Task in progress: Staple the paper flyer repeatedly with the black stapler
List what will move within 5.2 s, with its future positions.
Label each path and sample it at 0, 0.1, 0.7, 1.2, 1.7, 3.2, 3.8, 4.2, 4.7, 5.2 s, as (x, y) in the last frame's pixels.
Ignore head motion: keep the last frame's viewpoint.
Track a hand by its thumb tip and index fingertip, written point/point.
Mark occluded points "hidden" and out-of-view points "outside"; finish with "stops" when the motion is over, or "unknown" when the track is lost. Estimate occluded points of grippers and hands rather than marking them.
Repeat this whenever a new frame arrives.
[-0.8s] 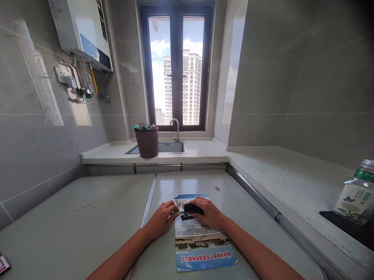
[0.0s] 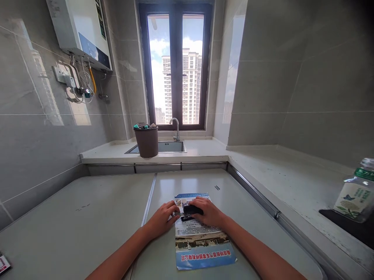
black stapler: (192, 212) (192, 212) (192, 212) (194, 210) (195, 207) (221, 193) (224, 203) (215, 202) stops
left hand: (178, 216)/(181, 215) (178, 216)/(181, 215) (176, 218)/(179, 216) (177, 216)/(178, 215) (178, 213)/(180, 211) (184, 229)/(188, 214) (182, 223)/(183, 211) (183, 225)/(184, 212) stops
right hand: (192, 217)/(188, 207) (192, 217)/(188, 207) (191, 217)/(188, 207) (192, 215)/(190, 206) (193, 212)/(191, 202) (219, 197)/(218, 192) (223, 210)/(222, 205) (215, 211)/(211, 204) (211, 207)/(206, 202) (211, 207)/(206, 201)

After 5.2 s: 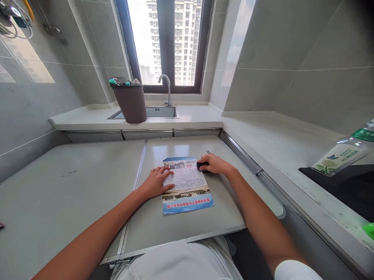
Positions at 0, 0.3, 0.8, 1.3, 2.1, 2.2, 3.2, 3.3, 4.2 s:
black stapler: (203, 166) (203, 166) (204, 166) (203, 165) (200, 167) (199, 168) (189, 167) (181, 171) (214, 169)
left hand: (174, 185)/(174, 175) (174, 185)/(174, 174) (174, 185)/(174, 175) (174, 185)/(174, 174) (174, 185)/(174, 175) (174, 185)/(174, 175) (171, 179)/(172, 173) (166, 174)/(168, 172) (157, 172)/(151, 164)
right hand: (200, 169)/(195, 164) (199, 169)/(195, 164) (199, 169)/(195, 164) (199, 169)/(195, 164) (200, 171)/(197, 170) (200, 171)/(197, 170) (187, 166)/(192, 167) (180, 174)/(185, 175) unknown

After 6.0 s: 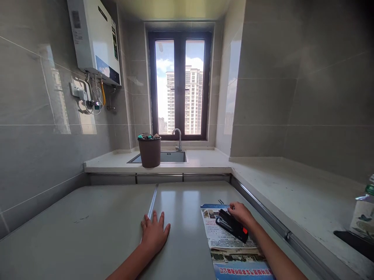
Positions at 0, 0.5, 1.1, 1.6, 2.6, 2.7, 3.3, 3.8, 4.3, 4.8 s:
black stapler: (232, 226) (232, 226) (229, 226) (200, 230) (171, 231) stops
blue and white paper flyer: (233, 242) (233, 242) (230, 244) (203, 248) (170, 251) stops
small staple strips: (221, 201) (221, 201) (215, 200) (193, 202) (164, 204) stops
right hand: (229, 209)/(230, 213) (225, 206)/(224, 207) (214, 210)/(212, 204) (195, 212)/(191, 204) (168, 215)/(164, 202) (173, 212)/(170, 197) (235, 203)/(234, 206) (230, 202)/(229, 204) stops

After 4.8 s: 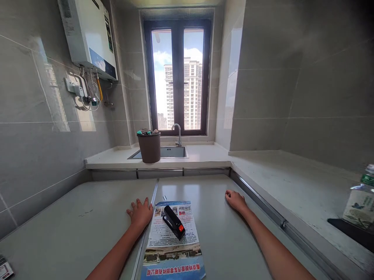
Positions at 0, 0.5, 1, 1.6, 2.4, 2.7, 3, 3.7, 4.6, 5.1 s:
black stapler: (174, 222) (174, 222) (174, 222) (174, 222) (174, 222) (199, 218) (194, 216) (193, 217) (191, 219) (188, 218)
blue and white paper flyer: (174, 240) (174, 240) (174, 239) (202, 236) (201, 240) stops
left hand: (150, 204)/(146, 199) (149, 205)/(146, 199) (149, 205)/(146, 199) (149, 205)/(146, 200) (177, 235)/(184, 227) (177, 233)/(183, 226) (178, 230)/(182, 229) (179, 230)/(182, 229) (178, 228)/(177, 217) (178, 227)/(178, 216)
right hand: (227, 194)/(226, 197) (213, 193)/(212, 194) (192, 229)/(182, 219) (217, 221)/(211, 221) (200, 213)/(205, 215) (203, 225)/(199, 214) (200, 219)/(192, 209) (202, 212)/(204, 217) (203, 216)/(208, 220) (192, 224)/(190, 217)

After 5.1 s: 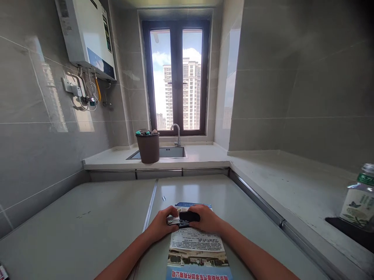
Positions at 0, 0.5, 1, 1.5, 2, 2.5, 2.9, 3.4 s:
black stapler: (188, 219) (185, 213) (189, 208) (192, 213) (197, 213) (200, 212) (196, 215) (196, 215)
left hand: (178, 228)/(177, 217) (175, 215)/(178, 210) (169, 217)/(171, 206) (174, 207)/(173, 207) (182, 234)/(185, 217) (178, 226)/(182, 212) (165, 207)/(165, 207) (168, 212)/(170, 205)
right hand: (191, 225)/(190, 217) (191, 215)/(187, 215) (196, 210)/(191, 205) (195, 221)/(192, 210) (179, 235)/(178, 234) (180, 227)/(181, 228) (212, 193)/(213, 194) (221, 196)/(220, 197)

